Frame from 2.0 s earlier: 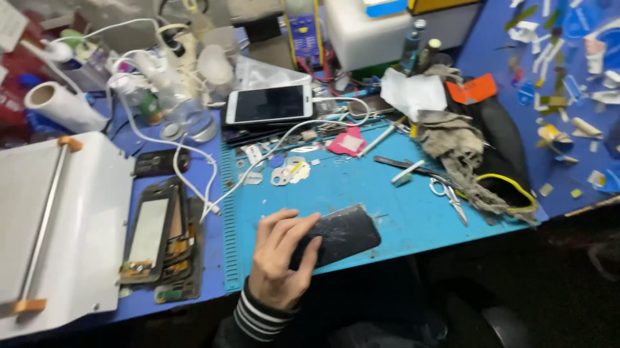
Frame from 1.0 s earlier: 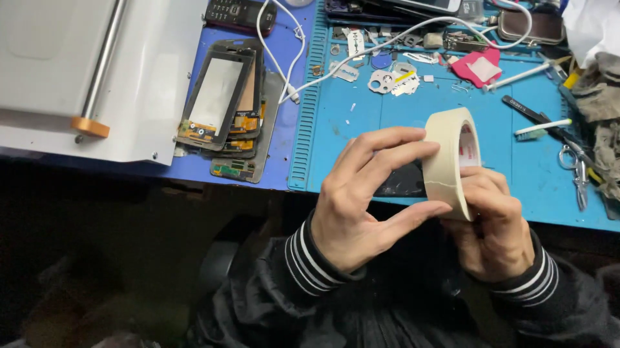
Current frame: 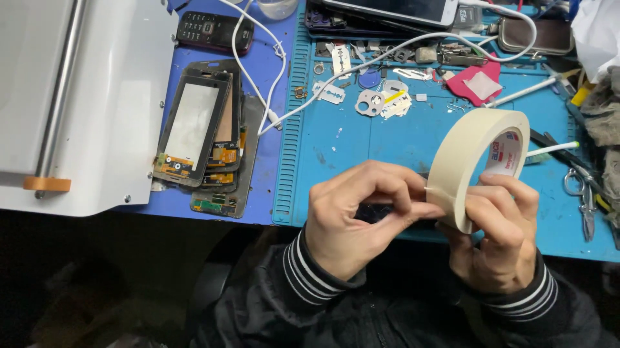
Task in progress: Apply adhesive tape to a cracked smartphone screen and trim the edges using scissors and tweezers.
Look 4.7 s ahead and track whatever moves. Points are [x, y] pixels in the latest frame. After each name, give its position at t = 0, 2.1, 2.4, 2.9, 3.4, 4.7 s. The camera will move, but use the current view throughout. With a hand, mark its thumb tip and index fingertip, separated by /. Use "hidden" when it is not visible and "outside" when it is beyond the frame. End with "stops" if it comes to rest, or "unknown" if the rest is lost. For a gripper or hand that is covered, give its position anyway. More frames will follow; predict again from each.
roll of masking tape: [479, 167] [535, 196] [529, 194] [527, 197] [524, 199] [547, 187]
left hand: [438, 210]/[420, 198] [331, 204]/[327, 210] [334, 204]/[328, 210] [334, 206]/[330, 211] [331, 205]/[331, 211] [421, 275]/[370, 195]
right hand: [457, 225]/[457, 202] [516, 208]/[496, 197] [523, 193]/[470, 185] unknown

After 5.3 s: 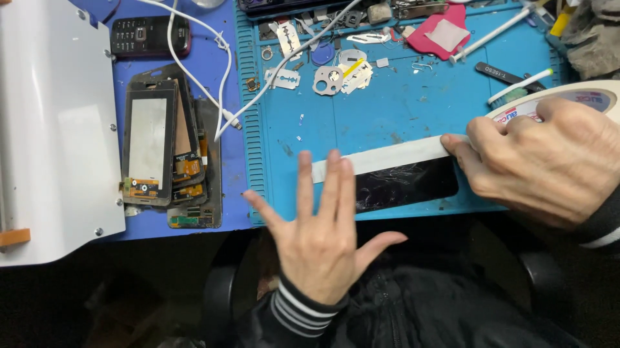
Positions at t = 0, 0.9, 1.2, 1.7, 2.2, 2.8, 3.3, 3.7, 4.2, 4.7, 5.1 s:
roll of masking tape: [557, 111] outside [619, 93] [555, 113] [560, 215] [474, 230] [485, 236] [526, 156] [546, 151] [541, 150] [540, 152]
left hand: [414, 237]/[352, 158] [422, 145]/[433, 143] [451, 133]/[446, 130] [437, 131]/[435, 139] [425, 119]/[431, 74] [406, 248]/[403, 244] [381, 223]/[374, 238] [342, 197]/[337, 210] [339, 189]/[329, 205] stops
right hand: [467, 155]/[447, 135] [460, 125]/[500, 134] [474, 122]/[499, 137] [465, 139]/[466, 141] [509, 209]/[500, 180] [445, 268]/[406, 228] [472, 268]/[435, 190] [536, 186]/[505, 181] [519, 147]/[517, 148] [524, 162]/[508, 136] [522, 176]/[479, 156]

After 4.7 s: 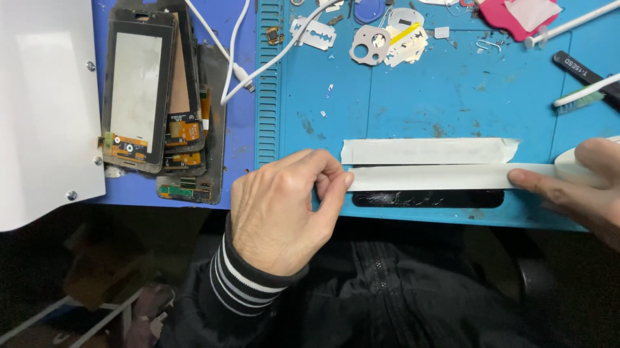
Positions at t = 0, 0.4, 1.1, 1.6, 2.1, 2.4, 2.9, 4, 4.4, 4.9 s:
roll of masking tape: [593, 164] [589, 166] [587, 167] [589, 163] [590, 160] [593, 156] outside outside outside outside
left hand: [345, 174]/[330, 190] [344, 177]/[328, 194] [342, 176]/[327, 192] [342, 173]/[326, 189] [344, 170]/[326, 186] [335, 159]/[318, 195] [425, 229]/[399, 159] [592, 293]/[582, 160] [538, 249]/[584, 152] [560, 164]/[560, 144]
right hand: [565, 174]/[559, 140] [556, 188]/[514, 156] [560, 193]/[508, 161] [567, 186]/[507, 160] [561, 180]/[506, 159] [583, 164]/[528, 140] [571, 186]/[524, 150] [536, 173]/[556, 159] [588, 158]/[594, 154] [562, 143]/[603, 125]

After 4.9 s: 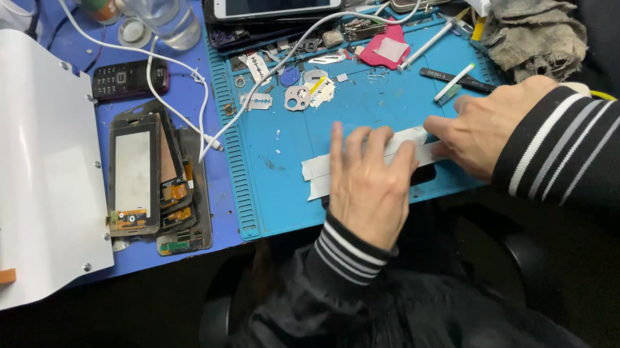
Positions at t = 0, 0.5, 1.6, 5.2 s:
roll of masking tape: [562, 97] [556, 102] [504, 175] [480, 167]
left hand: [411, 157]/[407, 146] [423, 141]/[420, 138] [447, 187]/[430, 186] [315, 226]/[308, 242]
right hand: [430, 148]/[451, 130] [431, 143]/[464, 149] [463, 191]/[448, 159] [474, 184]/[434, 173]

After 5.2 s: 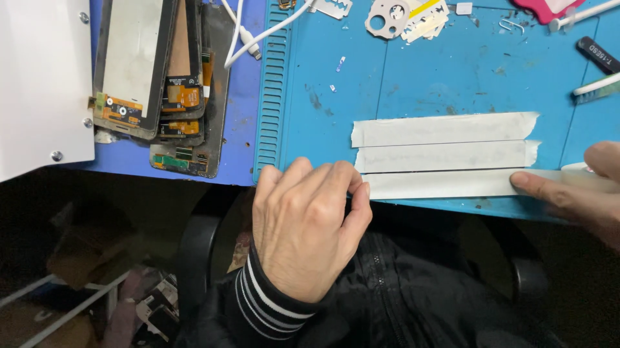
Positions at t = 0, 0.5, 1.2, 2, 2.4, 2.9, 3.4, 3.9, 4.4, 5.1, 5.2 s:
roll of masking tape: [589, 178] [585, 177] [583, 178] [581, 179] [581, 180] [579, 180] outside outside outside outside outside
left hand: [363, 183]/[349, 200] [363, 183]/[347, 201] [362, 183]/[345, 200] [360, 181]/[344, 196] [352, 178]/[342, 196] [353, 185]/[350, 175] [477, 247]/[502, 164] [536, 253]/[554, 173] [556, 221]/[592, 164] [530, 245]/[606, 172] [566, 240]/[581, 175]
right hand: [561, 192]/[522, 161] [559, 191]/[520, 159] [563, 182]/[526, 149] [549, 194]/[512, 159] [556, 194]/[514, 161] [594, 173]/[574, 162] [527, 183]/[526, 165] [506, 175]/[563, 160] [554, 169]/[571, 152] [577, 160]/[602, 174] [599, 170]/outside

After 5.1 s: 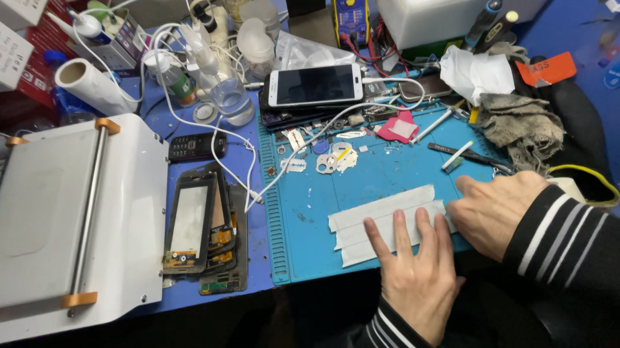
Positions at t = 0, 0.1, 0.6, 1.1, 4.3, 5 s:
cracked black smartphone screen: [387, 224] [387, 224] [387, 224] [387, 224] [320, 208] [333, 230]
roll of masking tape: [562, 189] [574, 194] [557, 193] [561, 199] hidden hidden
left hand: [460, 280]/[441, 216] [456, 261]/[428, 221] [437, 219]/[431, 212] [441, 211]/[441, 207] [303, 178]/[301, 158] [316, 197]/[316, 181]
right hand: [453, 218]/[474, 221] [463, 219]/[481, 218] [448, 218]/[476, 220] [464, 217]/[473, 220] [561, 206]/[570, 192] [531, 196]/[519, 181]

